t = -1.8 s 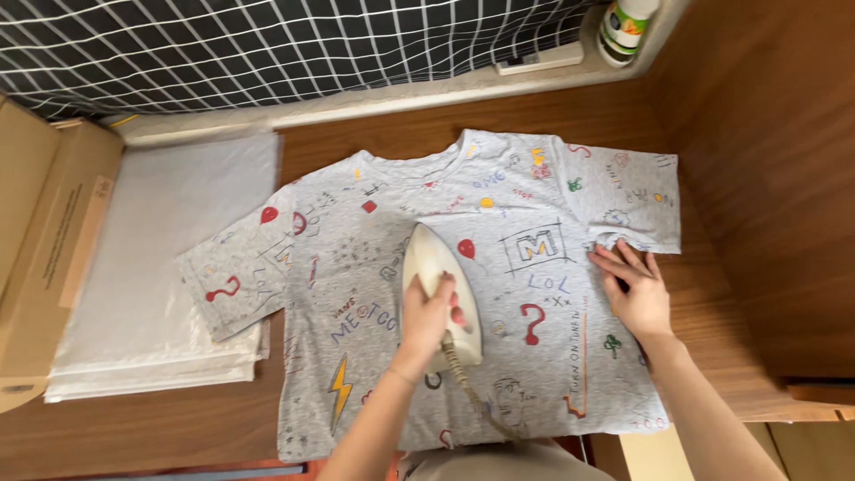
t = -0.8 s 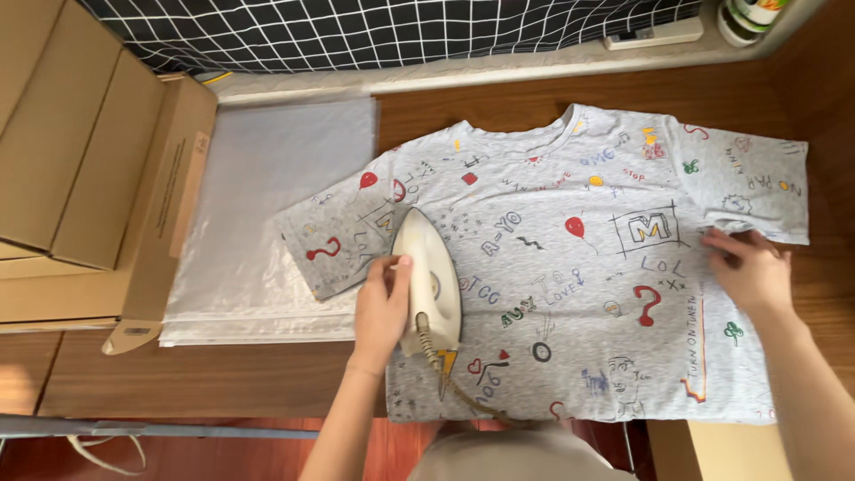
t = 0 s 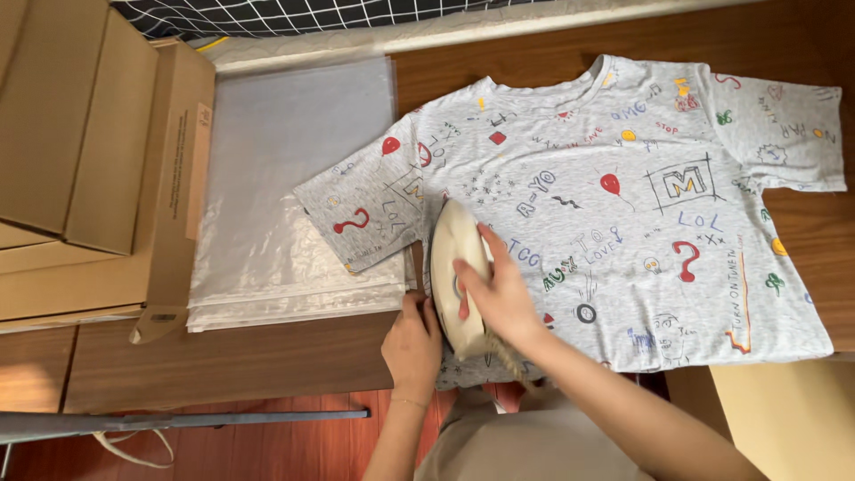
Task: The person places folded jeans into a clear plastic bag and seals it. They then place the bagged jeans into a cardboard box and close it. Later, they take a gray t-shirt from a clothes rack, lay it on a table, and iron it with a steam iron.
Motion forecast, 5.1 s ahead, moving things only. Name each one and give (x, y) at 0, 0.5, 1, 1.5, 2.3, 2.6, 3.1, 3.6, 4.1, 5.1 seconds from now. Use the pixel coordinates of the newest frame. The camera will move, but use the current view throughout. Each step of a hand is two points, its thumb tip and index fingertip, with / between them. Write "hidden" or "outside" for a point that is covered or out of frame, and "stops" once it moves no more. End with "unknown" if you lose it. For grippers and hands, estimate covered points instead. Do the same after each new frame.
white steam iron: (461, 278) (507, 304) (647, 293) (803, 293) (810, 300) (831, 306) (730, 308) (547, 329) (485, 353) (318, 335)
left hand: (427, 304)/(423, 304) (431, 312)/(433, 300) (423, 314)/(431, 306) (421, 316)/(425, 304) outside/(811, 280) outside (791, 301)/(758, 302) (556, 314)/(547, 320) (487, 346)/(482, 360) (335, 364)/(339, 375)
right hand: (459, 265)/(478, 232) (492, 306)/(497, 255) (651, 287)/(656, 237) (835, 280)/(838, 233) (843, 314)/(830, 296) (835, 314)/(828, 292) (812, 321)/(798, 301) (822, 323)/(799, 301) (829, 324)/(802, 295) (660, 326)/(663, 304)

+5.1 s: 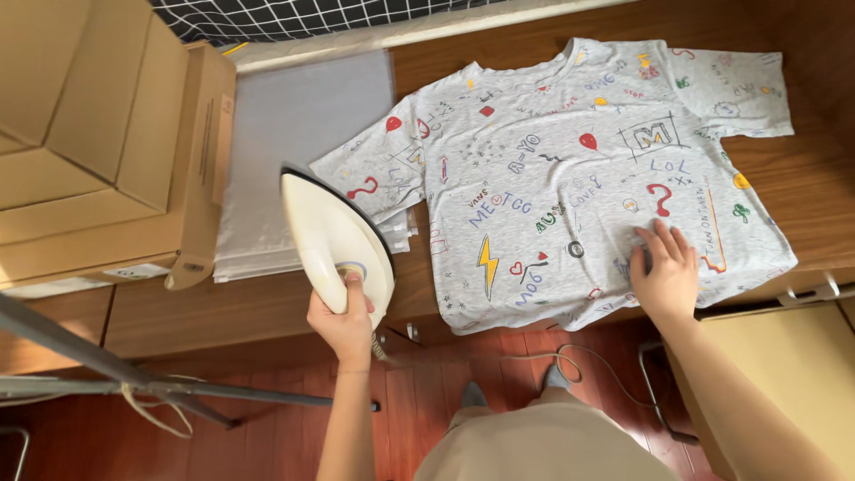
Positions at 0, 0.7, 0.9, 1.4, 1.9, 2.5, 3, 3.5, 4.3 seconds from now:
white steam iron: (337, 247) (328, 265) (324, 274) stops
gray doodle-print t-shirt: (572, 190) (572, 190) (572, 190) (572, 190) (575, 182) (591, 210) (600, 213) (618, 215) (618, 215)
left hand: (352, 274)/(355, 285) (351, 289)/(344, 295) (351, 288)/(340, 299) (497, 253)/(479, 222) (506, 199)/(492, 169) (505, 180)/(488, 154) (516, 187)/(497, 158) (518, 270)/(486, 238) unknown
right hand: (639, 251)/(639, 231) (642, 250)/(644, 227) (641, 250)/(642, 228) (647, 233)/(651, 220) (674, 182)/(678, 159) (675, 156)/(677, 135) (705, 157)/(708, 136) (771, 207)/(765, 187) outside

